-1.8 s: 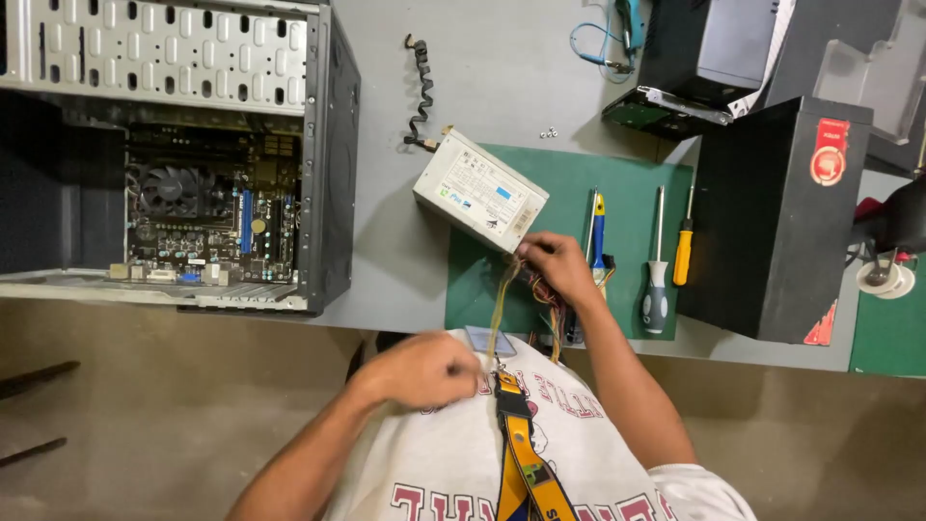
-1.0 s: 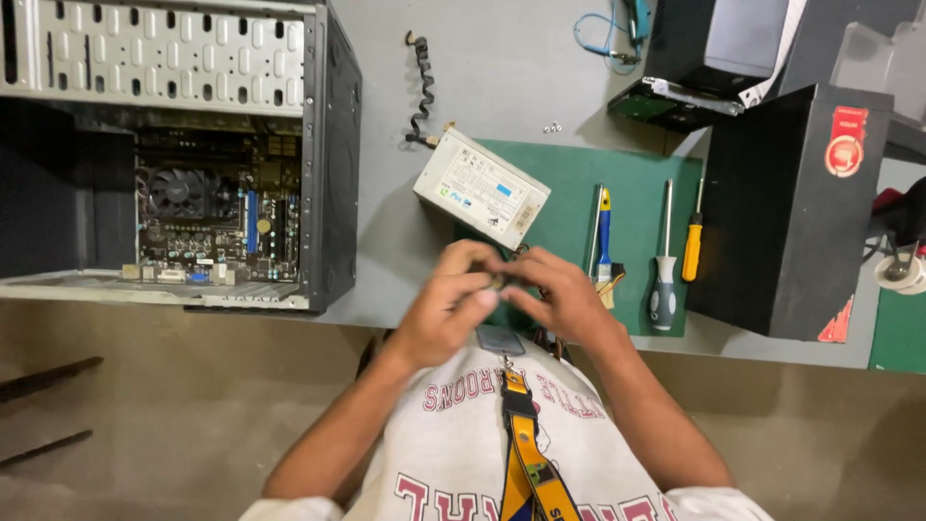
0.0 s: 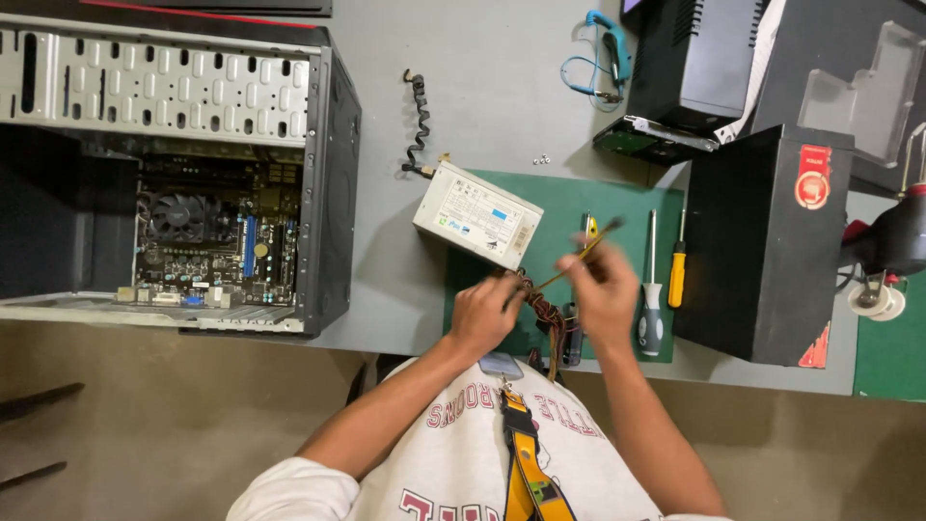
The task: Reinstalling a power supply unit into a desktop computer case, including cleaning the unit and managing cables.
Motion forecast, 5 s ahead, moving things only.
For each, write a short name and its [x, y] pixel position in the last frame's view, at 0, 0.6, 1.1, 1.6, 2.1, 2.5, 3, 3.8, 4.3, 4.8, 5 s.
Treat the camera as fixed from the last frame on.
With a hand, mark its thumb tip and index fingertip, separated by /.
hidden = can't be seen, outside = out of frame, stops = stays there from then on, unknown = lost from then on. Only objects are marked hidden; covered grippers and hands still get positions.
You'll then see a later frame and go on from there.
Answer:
left hand: [526, 293]/[521, 287] [521, 296]/[515, 286] [494, 279]/[489, 274] [497, 284]/[495, 277] [504, 284]/[509, 273] [505, 277]/[509, 266] [501, 282]/[506, 273] [503, 275]/[497, 269] stops
right hand: [561, 258]/[575, 236] [529, 272]/[522, 267] [558, 237]/[563, 226] [509, 253]/[514, 250] [530, 231]/[533, 238] [537, 283]/[532, 279] [538, 258]/[534, 250] [515, 258]/[522, 250] [519, 260]/[523, 251] [523, 260]/[526, 264] [521, 264]/[523, 265]

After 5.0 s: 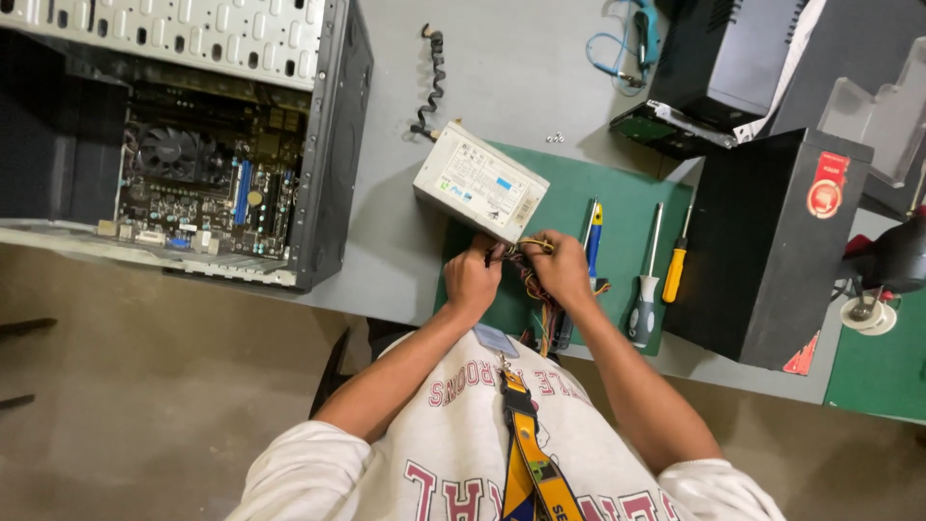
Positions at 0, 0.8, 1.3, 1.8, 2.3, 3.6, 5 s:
multicolored power supply cable bundle: [534, 284] [535, 282] [539, 285] [533, 287] [530, 285] [523, 282] [518, 295]
left hand: [503, 245]/[492, 245] [507, 256]/[500, 245] [494, 280]/[489, 280] [442, 306]/[440, 306] [449, 307]/[462, 299] [405, 286]/[397, 311] [502, 257]/[494, 260]
right hand: [521, 242]/[523, 243] [521, 258]/[516, 241] [523, 242]/[523, 245] [501, 256]/[507, 240] [507, 238]/[513, 237] [501, 266]/[512, 241] [485, 304]/[490, 304]

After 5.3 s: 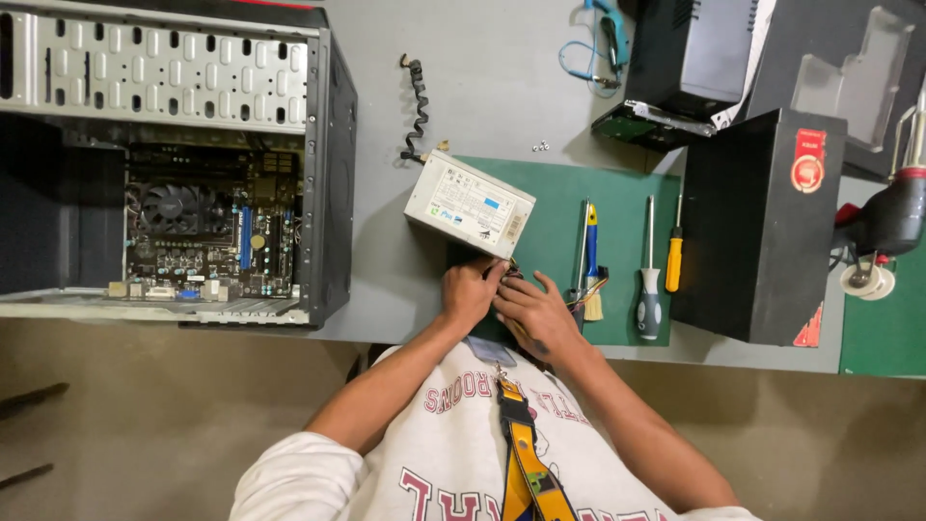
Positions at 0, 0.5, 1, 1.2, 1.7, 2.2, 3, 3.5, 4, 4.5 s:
multicolored power supply cable bundle: [527, 295] [530, 295] [537, 295] [538, 296] [545, 292] [547, 293] [541, 287] [544, 289] [543, 294] [528, 323]
left hand: [506, 262]/[496, 265] [531, 241]/[509, 254] [516, 250]/[523, 250] [524, 246]/[529, 256] [514, 252]/[531, 247] [525, 255]/[532, 254] [508, 275]/[512, 279] [508, 271]/[507, 268] [514, 285]/[514, 275] [499, 301]/[501, 276]
right hand: [498, 314]/[491, 302] [494, 307]/[487, 301] [548, 270]/[543, 265] [504, 303]/[495, 294] [583, 221]/[576, 223] [566, 217]/[564, 210] [520, 302]/[505, 294] [566, 274]/[568, 269] [582, 286]/[576, 272] [490, 308]/[474, 300]

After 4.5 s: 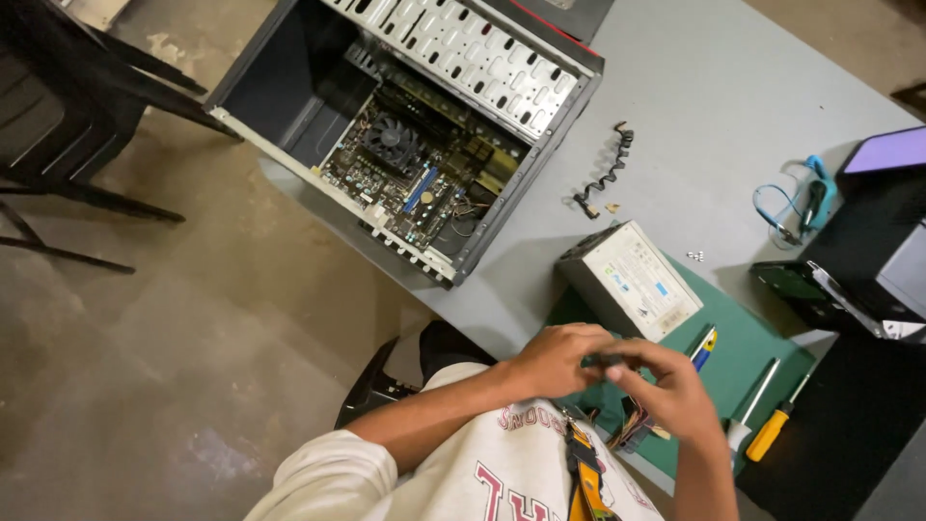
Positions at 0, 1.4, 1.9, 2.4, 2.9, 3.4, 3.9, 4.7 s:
silver power supply unit: [632, 284] [635, 287] [654, 293] [660, 294] [650, 287] stops
multicolored power supply cable bundle: [631, 405] [584, 375] [624, 388] stops
left hand: [611, 371]/[622, 351] [506, 340]/[509, 340] [532, 309]/[538, 306] [537, 317]/[555, 308] [546, 308]/[554, 287] [545, 300]/[542, 283] [540, 295]/[551, 286] [604, 333]/[596, 315]
right hand: [608, 372]/[594, 356] [611, 360]/[603, 361] [645, 354]/[650, 354] [648, 359]/[652, 357] [644, 355]/[648, 353] [616, 363]/[636, 349] [614, 354]/[639, 348] [617, 340]/[618, 351]

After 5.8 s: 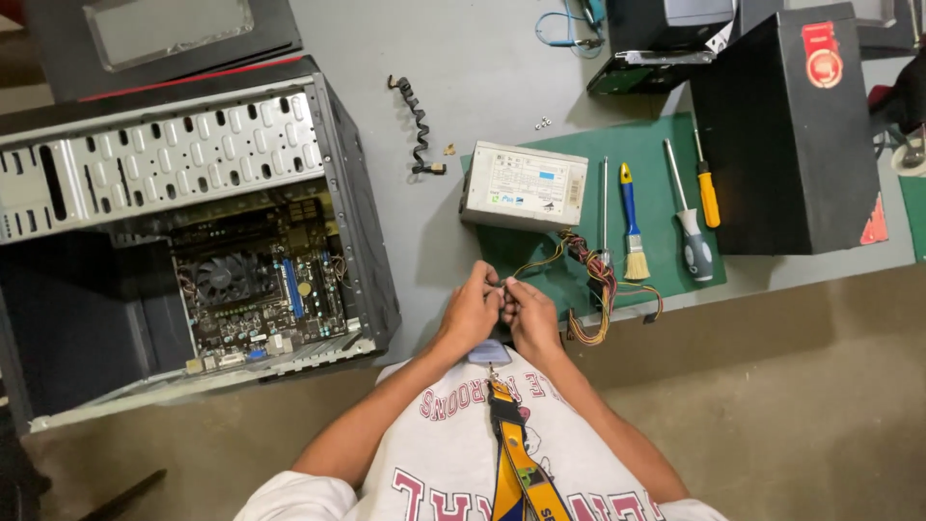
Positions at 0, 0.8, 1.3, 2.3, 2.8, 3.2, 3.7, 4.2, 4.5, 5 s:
multicolored power supply cable bundle: [590, 266] [591, 269] [595, 268] [595, 266] [599, 260] [606, 255] [599, 267] stops
left hand: [497, 293]/[495, 282] [505, 304]/[502, 303] [496, 291]/[492, 274] [461, 259]/[464, 252] [468, 253]/[470, 249] [485, 247]/[485, 243] [523, 280]/[519, 280] [534, 294]/[534, 301] [538, 296]/[542, 299] [516, 282]/[514, 275]
right hand: [508, 280]/[504, 286] [537, 265]/[532, 270] [547, 258]/[535, 267] unknown

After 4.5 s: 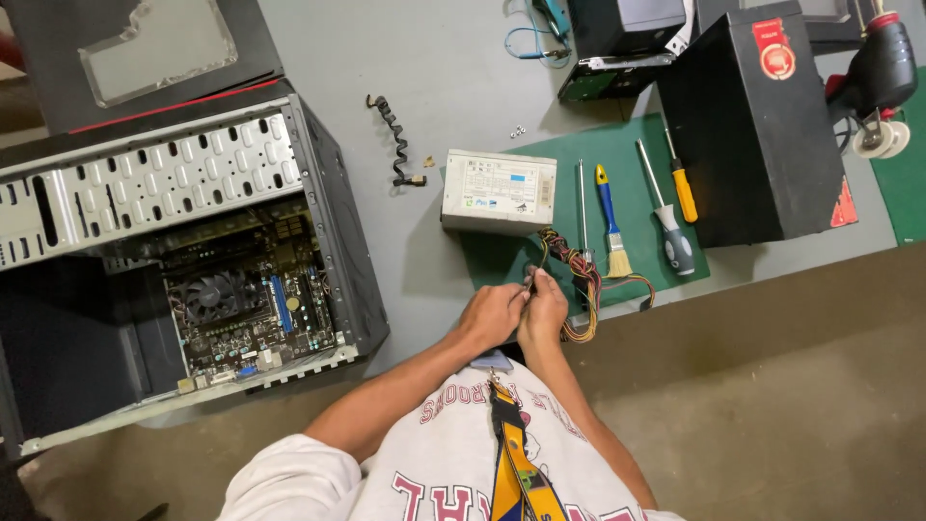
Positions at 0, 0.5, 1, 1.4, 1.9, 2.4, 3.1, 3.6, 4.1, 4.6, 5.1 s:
silver power supply unit: [499, 191] [499, 191] [499, 191] [499, 191] [499, 191] [499, 191] [503, 187] [501, 197] [506, 209] stops
blue and yellow paintbrush: [611, 219] [611, 219] [609, 216] [703, 218] [667, 295] [660, 253] [591, 227] [652, 168] [574, 198] [556, 203] [644, 149]
left hand: [524, 295]/[529, 298] [503, 283]/[501, 277] [489, 258]/[492, 269] [511, 277]/[515, 305] [587, 272]/[584, 276] [561, 271]/[568, 272] [513, 171]/[499, 145] [512, 183]/[491, 151] [510, 247]/[484, 167] stops
right hand: [540, 269]/[531, 268] [527, 285]/[525, 279] [612, 240]/[617, 218] [647, 222]/[671, 216] [631, 293]/[632, 282] [625, 271]/[619, 266] [560, 222]/[554, 217] [605, 171]/[606, 163] [541, 213]/[542, 212] [522, 199]/[518, 206] [589, 160]/[594, 150]

